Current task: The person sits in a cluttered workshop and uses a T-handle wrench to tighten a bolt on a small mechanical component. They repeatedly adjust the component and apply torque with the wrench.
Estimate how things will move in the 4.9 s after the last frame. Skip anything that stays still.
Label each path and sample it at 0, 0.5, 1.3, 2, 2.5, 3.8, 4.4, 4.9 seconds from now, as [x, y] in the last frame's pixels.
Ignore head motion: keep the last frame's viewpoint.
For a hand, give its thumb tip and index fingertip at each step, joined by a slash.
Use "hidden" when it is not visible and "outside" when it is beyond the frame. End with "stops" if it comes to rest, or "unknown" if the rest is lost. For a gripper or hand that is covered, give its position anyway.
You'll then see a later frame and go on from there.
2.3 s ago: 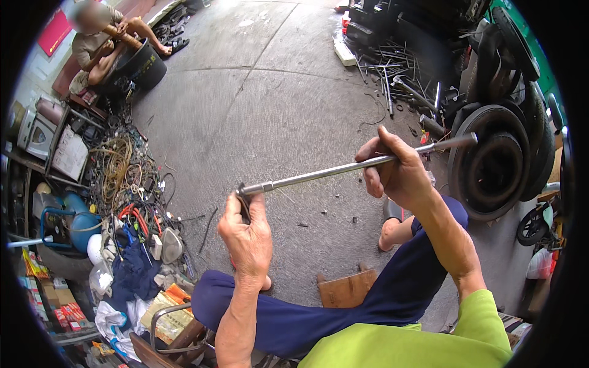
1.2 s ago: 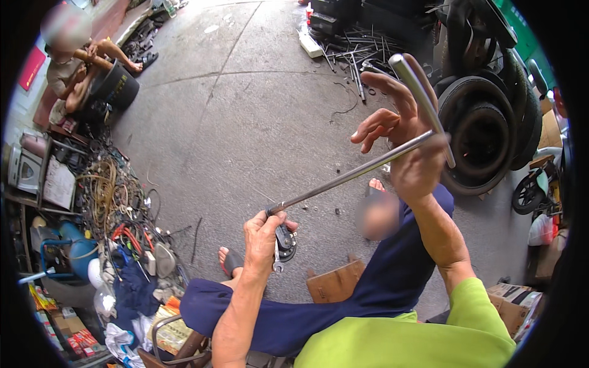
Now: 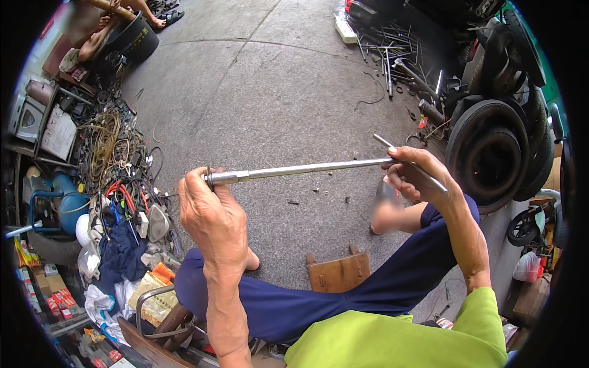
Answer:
silver T-handle socket wrench: [311, 168] [311, 162] [377, 130] [374, 137] [367, 135] [314, 159] [351, 162] [341, 142]
black mechanical component with bolted arm: [209, 180] [211, 184] [303, 220] [295, 218] [284, 211] [206, 178] [236, 204] [217, 169]
left hand: [219, 174]/[208, 174] [222, 185]/[214, 186] [306, 198]/[310, 196] [297, 195]/[300, 192] [286, 190]/[287, 187] [214, 169]/[217, 175] [243, 180]/[244, 187] [233, 158]/[233, 167]
right hand: [394, 147]/[387, 167] [400, 134]/[399, 147] [449, 96]/[415, 72] [462, 99]/[420, 79] [447, 97]/[433, 81] [392, 152]/[398, 155] [397, 166]/[411, 136] [437, 109]/[408, 129]

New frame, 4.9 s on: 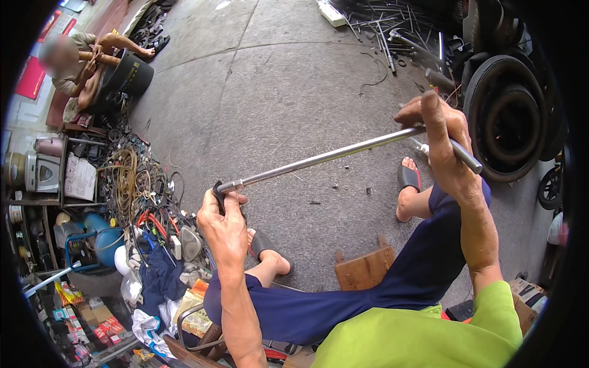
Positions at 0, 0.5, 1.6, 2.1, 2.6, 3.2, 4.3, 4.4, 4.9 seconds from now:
silver T-handle socket wrench: [329, 155] [330, 172] [313, 169] [296, 183] [295, 184] [277, 196] [315, 185] [328, 185] [353, 177]
black mechanical component with bolted arm: [221, 200] [227, 207] [199, 228] [180, 221] [183, 223] [172, 225] [224, 205] [239, 207] [288, 232]
left hand: [232, 187]/[236, 194] [233, 196]/[235, 201] [183, 205]/[190, 204] [181, 204]/[180, 203] [186, 203]/[185, 202] [175, 206]/[175, 203] [236, 207]/[230, 207] [243, 209]/[242, 213] [282, 209]/[286, 212]
right hand: [431, 98]/[406, 122] [420, 120]/[414, 153] [389, 157]/[393, 155] [407, 151]/[400, 160] [406, 147]/[408, 167] [379, 164]/[389, 195] [387, 158]/[399, 181] [391, 150]/[403, 174] [439, 93]/[442, 111]

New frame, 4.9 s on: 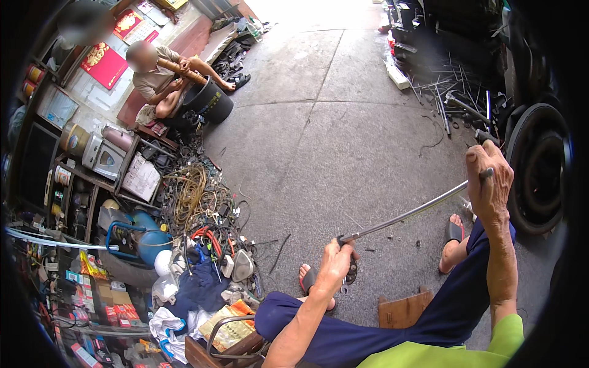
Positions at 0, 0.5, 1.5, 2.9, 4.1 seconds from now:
silver T-handle socket wrench: [412, 213] [406, 202] [424, 199] [423, 202] [423, 196]
black mechanical component with bolted arm: [350, 262] [343, 253] [376, 269] [375, 269] [357, 240]
left hand: [349, 242]/[351, 245] [344, 235]/[344, 245] [379, 249]/[383, 251] [378, 250]/[382, 254] [362, 227]/[367, 232]
right hand: [470, 150]/[476, 164] [477, 147]/[464, 155] [440, 185]/[434, 163] [432, 174]/[434, 188] [454, 167]/[444, 164]

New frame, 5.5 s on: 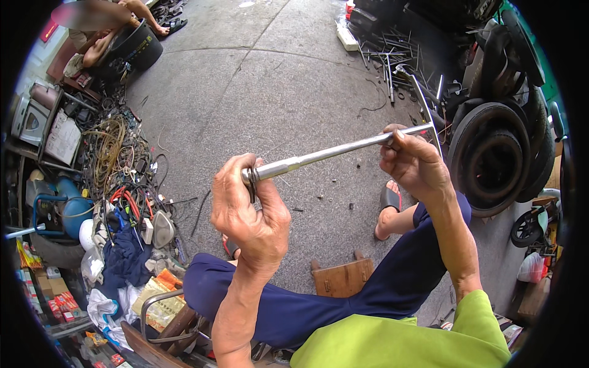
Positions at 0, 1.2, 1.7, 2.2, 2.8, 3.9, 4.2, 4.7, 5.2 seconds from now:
silver T-handle socket wrench: [342, 149] [349, 143] [354, 144] [347, 142] [357, 144] [369, 147] [382, 145] [390, 146] [391, 143]
black mechanical component with bolted arm: [251, 186] [258, 183] [257, 184] [249, 178] [260, 179] [258, 172] [274, 178] [299, 203] [302, 208]
left hand: [259, 168]/[249, 157] [265, 169]/[255, 159] [267, 167]/[257, 160] [261, 160]/[254, 157] [269, 162]/[262, 160] [269, 162]/[276, 166] [286, 167]/[294, 173] [303, 176]/[308, 178] [307, 179]/[310, 181]
right hand: [403, 132]/[388, 132] [392, 128]/[375, 130] [395, 111]/[381, 150] [391, 127]/[373, 136] [400, 114]/[382, 147] [385, 149]/[371, 128] [383, 145]/[376, 125] [391, 140]/[381, 123] [387, 145]/[385, 133]

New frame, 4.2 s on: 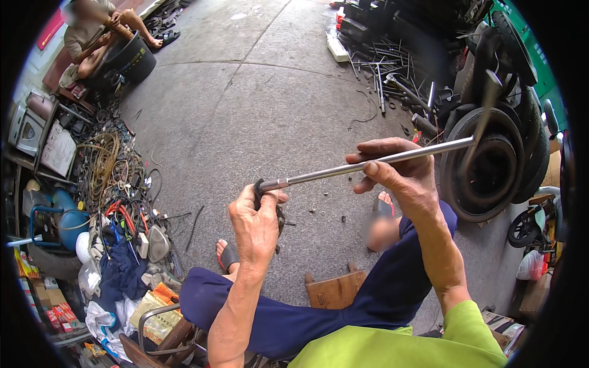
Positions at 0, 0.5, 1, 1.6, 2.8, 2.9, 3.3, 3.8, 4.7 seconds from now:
silver T-handle socket wrench: [366, 165] [375, 165] [375, 163] [371, 186] [372, 170] [367, 162] [374, 167] [368, 163] [365, 164]
black mechanical component with bolted arm: [261, 198] [288, 221] [291, 226] [277, 209] [285, 219] [283, 220] stops
left hand: [273, 187]/[281, 192] [291, 195]/[296, 197] [295, 197]/[299, 200] [281, 195]/[290, 196] [289, 192]/[293, 195] [286, 192]/[290, 196] [292, 197]/[296, 200] [290, 196]/[294, 200] [288, 200]/[291, 203]
right hand: [367, 166]/[361, 144] [375, 159]/[366, 141] [371, 165]/[369, 152] [361, 194]/[354, 184] [361, 175]/[360, 158] [367, 175]/[354, 145] [365, 170]/[358, 158] [370, 166]/[355, 140] [435, 125]/[416, 103]

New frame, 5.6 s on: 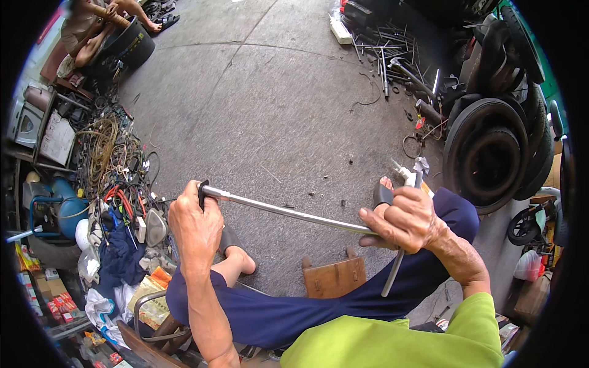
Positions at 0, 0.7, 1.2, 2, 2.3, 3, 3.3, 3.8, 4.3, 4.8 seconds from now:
silver T-handle socket wrench: [304, 216] [296, 215] [327, 180] [350, 153] [349, 153] [335, 174] [324, 167] [381, 185] [347, 230] [331, 212]
black mechanical component with bolted arm: [202, 196] [192, 197] [215, 186] [240, 190] [249, 195] [229, 207] [214, 200] [210, 201] [222, 207] [174, 194]
small silver spanner: hidden hidden hidden hidden hidden hidden hidden [208, 228] [218, 236] hidden
left hand: [207, 193]/[204, 196] [197, 193]/[198, 202] [227, 180]/[234, 185] [259, 180]/[255, 173] [265, 183]/[265, 190] [241, 199]/[245, 195] [226, 183]/[231, 181] [200, 177]/[212, 172] [208, 179]/[223, 174] [185, 184]/[183, 170]
right hand: [363, 240]/[363, 209] [358, 237]/[365, 225] [425, 153]/[416, 158] [469, 109]/[448, 97] [460, 101]/[438, 93] [394, 162]/[399, 160] [408, 147]/[406, 146] [374, 182]/[380, 177] [345, 231]/[348, 232] [348, 204]/[351, 206]

